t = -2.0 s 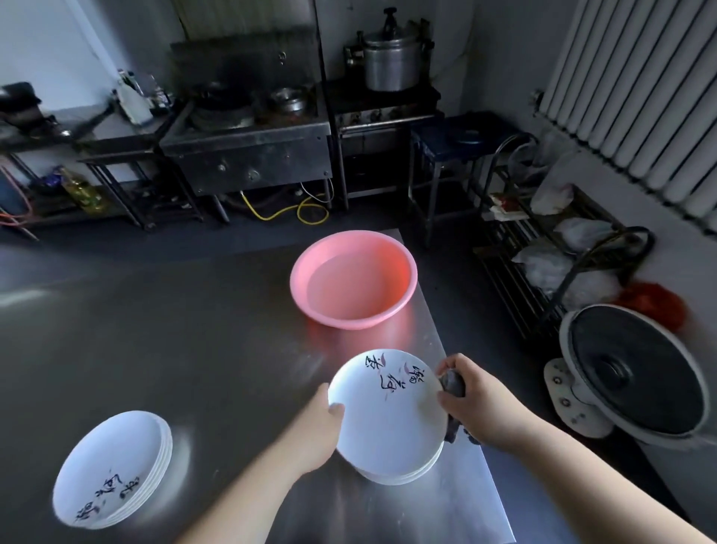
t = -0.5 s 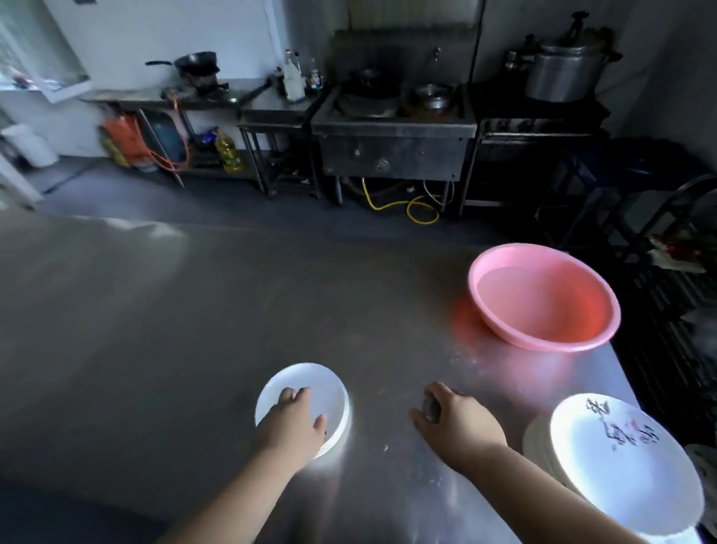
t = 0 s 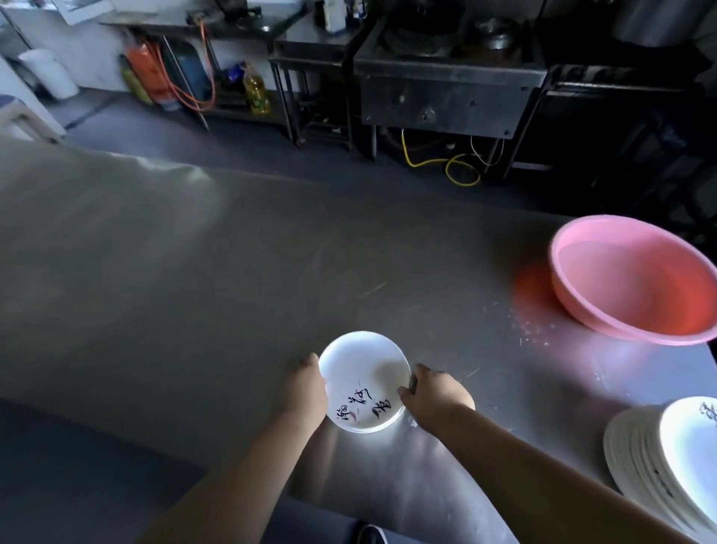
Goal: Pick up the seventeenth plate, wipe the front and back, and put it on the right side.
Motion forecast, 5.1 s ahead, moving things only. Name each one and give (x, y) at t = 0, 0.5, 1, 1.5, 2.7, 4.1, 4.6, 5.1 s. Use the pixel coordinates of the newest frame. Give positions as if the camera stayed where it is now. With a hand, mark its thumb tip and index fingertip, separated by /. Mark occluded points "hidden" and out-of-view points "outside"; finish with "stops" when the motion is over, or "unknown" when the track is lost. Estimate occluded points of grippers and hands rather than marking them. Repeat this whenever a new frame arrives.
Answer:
white plate with calligraphy: (364, 380) (410, 391) (486, 454) (487, 449) (490, 441) (490, 443) (485, 450) (485, 452)
gray wiping cloth: (413, 389) (471, 400) (551, 475) (532, 438) (492, 456) (536, 471) (532, 473) (529, 473)
left hand: (317, 379)/(314, 372) (363, 402)/(361, 384) (431, 457)/(436, 435) (443, 468)/(441, 426) (444, 468)/(438, 420) (449, 469)/(436, 421) (464, 493)/(440, 465) (464, 502)/(461, 500)
right hand: (403, 385)/(417, 389) (465, 403)/(474, 408) (542, 476)/(556, 486) (519, 465)/(528, 417) outside/(482, 478) (530, 526)/(518, 464) (508, 512)/(517, 462) (512, 515)/(515, 466)

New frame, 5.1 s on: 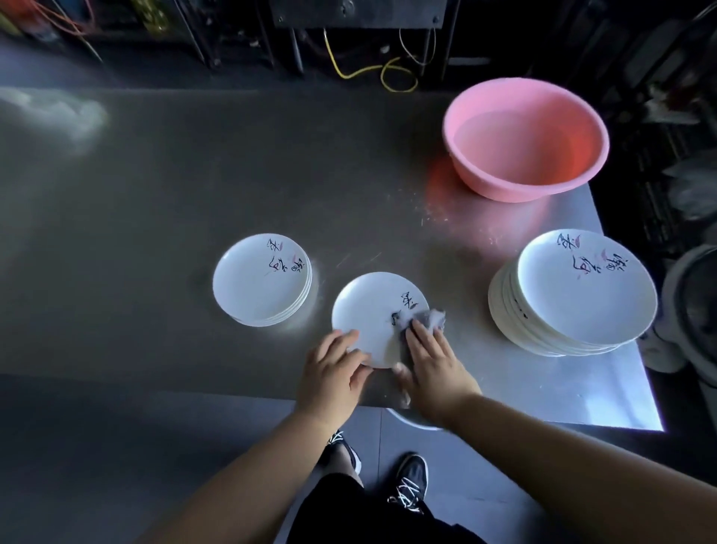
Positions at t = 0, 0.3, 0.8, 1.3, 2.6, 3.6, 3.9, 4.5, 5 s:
white plate with calligraphy: (380, 320) (381, 322) (382, 319) (389, 326) (390, 316) (390, 319) (387, 319) (380, 264) (360, 210)
gray wiping cloth: (417, 328) (419, 333) (420, 330) (424, 342) (431, 298) (443, 341) (440, 359) (427, 303) (457, 201)
left hand: (365, 365)/(363, 364) (381, 376)/(374, 357) (368, 368)/(368, 349) (388, 381)/(381, 361) (356, 362)/(360, 342) (370, 354)/(355, 335) (355, 335)/(339, 327) (337, 247)/(336, 274) (313, 197)/(327, 174)
right hand: (396, 361)/(410, 327) (394, 377)/(412, 335) (392, 374)/(411, 330) (400, 380)/(418, 341) (414, 330)/(425, 297) (435, 334)/(446, 352) (427, 326)/(443, 340) (450, 268)/(433, 298) (447, 185)/(444, 190)

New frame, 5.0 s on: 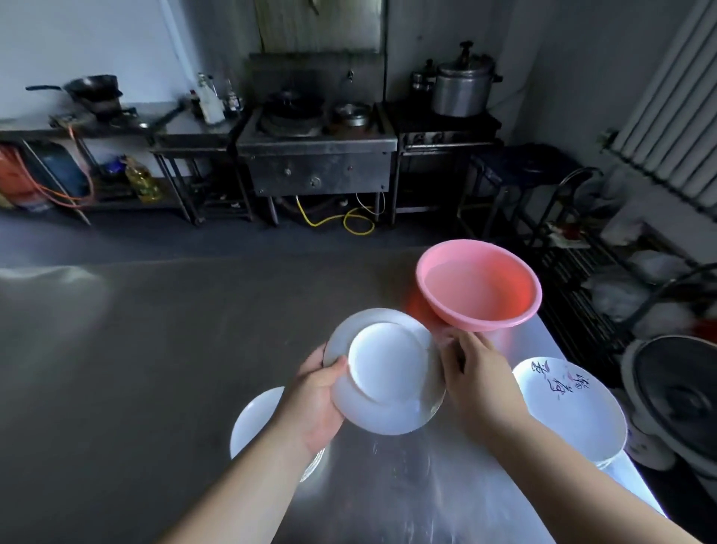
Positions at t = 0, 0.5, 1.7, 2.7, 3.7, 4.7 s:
white plate with calligraphy: (384, 370) (381, 325) (404, 324) (420, 399) (410, 306) (401, 294)
gray wiping cloth: (457, 357) (370, 306) (426, 299) (395, 322) (476, 275) (463, 297)
left hand: (347, 365)/(354, 344) (343, 325)/(351, 306) (364, 316)/(373, 295) (384, 338)/(407, 306) (366, 305)/(371, 278) (367, 315)/(369, 282)
right hand: (448, 346)/(445, 347) (347, 401)/(364, 323) (412, 339)/(433, 279) (448, 335)/(380, 316) (474, 296)/(473, 248) (461, 317)/(478, 262)

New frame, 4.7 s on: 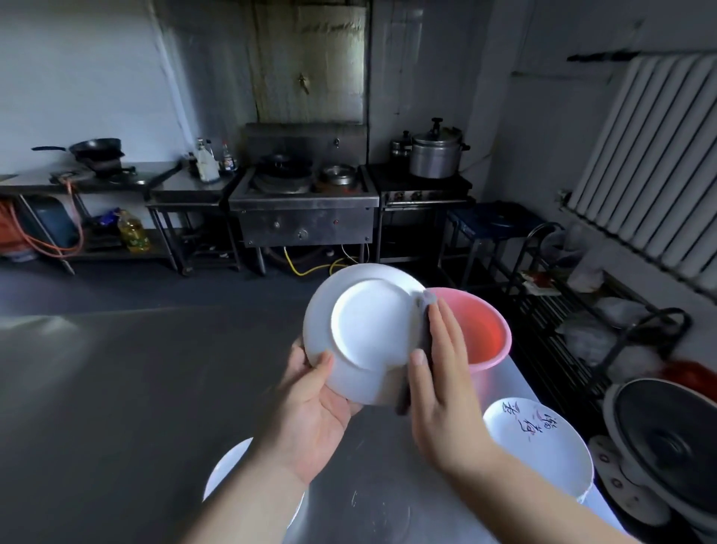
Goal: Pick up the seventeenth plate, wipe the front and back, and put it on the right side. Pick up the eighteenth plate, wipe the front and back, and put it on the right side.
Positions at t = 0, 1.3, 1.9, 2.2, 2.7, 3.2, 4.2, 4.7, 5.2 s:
white plate with calligraphy: (369, 334) (413, 376) (511, 407) (525, 428) (520, 452) (519, 455) (538, 446) stops
white plate with calligraphy: (233, 469) (233, 469) (233, 469) (233, 469) (233, 469) (233, 469) (262, 489) (264, 488) (357, 510)
gray wiping cloth: (421, 337) (477, 352) (613, 436) (609, 405) (596, 435) (592, 412) (321, 462) (309, 466) (408, 516)
left hand: (339, 353)/(341, 324) (389, 378)/(392, 345) (480, 363)/(504, 377) (518, 396)/(507, 402) (493, 428)/(493, 424) (488, 434)/(492, 434) (217, 498)/(206, 490) (218, 502)/(215, 492) (312, 536)/(316, 497)
right hand: (419, 354)/(434, 306) (471, 348)/(473, 324) (598, 374)/(607, 434) (604, 409)/(599, 399) (598, 429)/(574, 419) (581, 403)/(591, 403) (304, 466)/(320, 463) (305, 469)/(312, 465) (401, 500)/(411, 500)

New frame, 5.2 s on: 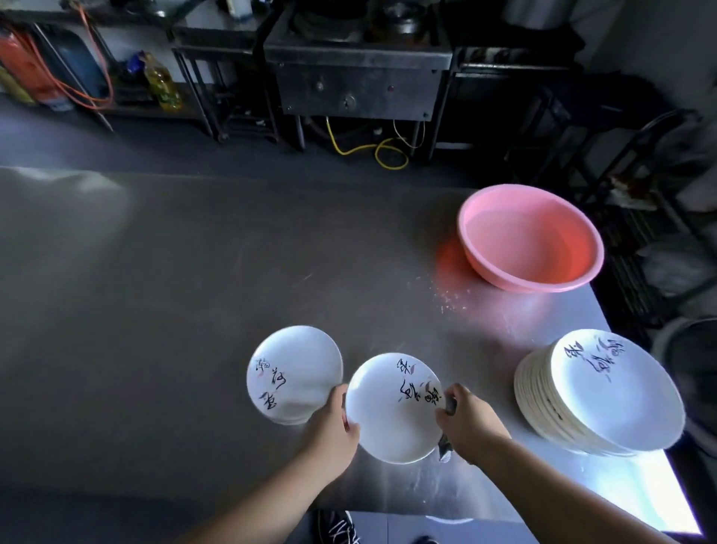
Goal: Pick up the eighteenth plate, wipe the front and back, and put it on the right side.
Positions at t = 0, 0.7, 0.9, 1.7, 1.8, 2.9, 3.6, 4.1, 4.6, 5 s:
white plate with calligraphy: (394, 407) (420, 421) (418, 419) (421, 416) (422, 417) (421, 421) (415, 418) (414, 417) (416, 425) (415, 418)
gray wiping cloth: (448, 426) (443, 402) (429, 401) (424, 398) (427, 422) (450, 392) (460, 408) (461, 419) (461, 433) (461, 400)
left hand: (350, 425)/(355, 393) (391, 445)/(377, 400) (393, 448)/(378, 401) (398, 452)/(376, 402) (396, 453)/(376, 402) (394, 452)/(377, 403) (401, 461)/(376, 409) (400, 466)/(385, 458) (428, 481)/(401, 474) (390, 466)/(401, 443)
right hand: (442, 411)/(454, 413) (440, 418)/(439, 383) (421, 442)/(420, 397) (407, 461)/(411, 405) (421, 504)/(422, 440) (444, 446)/(444, 398) (445, 459)/(451, 410) (443, 469)/(450, 415) (437, 480)/(446, 429) (448, 448)/(450, 402)

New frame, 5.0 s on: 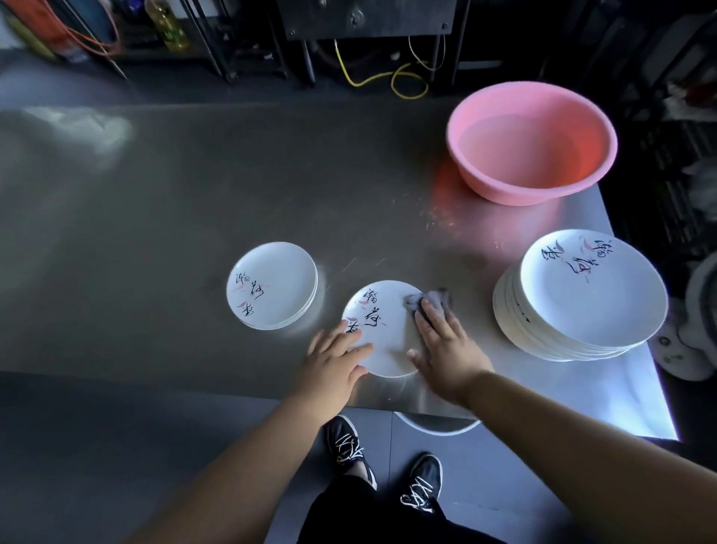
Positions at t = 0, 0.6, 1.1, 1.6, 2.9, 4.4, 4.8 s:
white plate with calligraphy: (388, 328) (389, 338) (396, 333) (394, 326) (374, 195) (506, 49) (496, 49)
gray wiping cloth: (428, 306) (426, 350) (431, 344) (409, 364) (460, 206) (554, 5) (561, 27)
left hand: (359, 368)/(369, 347) (396, 391)/(385, 368) (376, 377)/(373, 353) (388, 377)/(378, 357) (331, 195)/(331, 162) (459, 62)/(447, 3) (439, 61)/outside
right hand: (408, 348)/(420, 311) (405, 405)/(417, 354) (400, 390)/(418, 352) (413, 383)/(416, 375) (449, 207)/(442, 194) (511, 107)/(541, 18) (575, 91)/(571, 8)

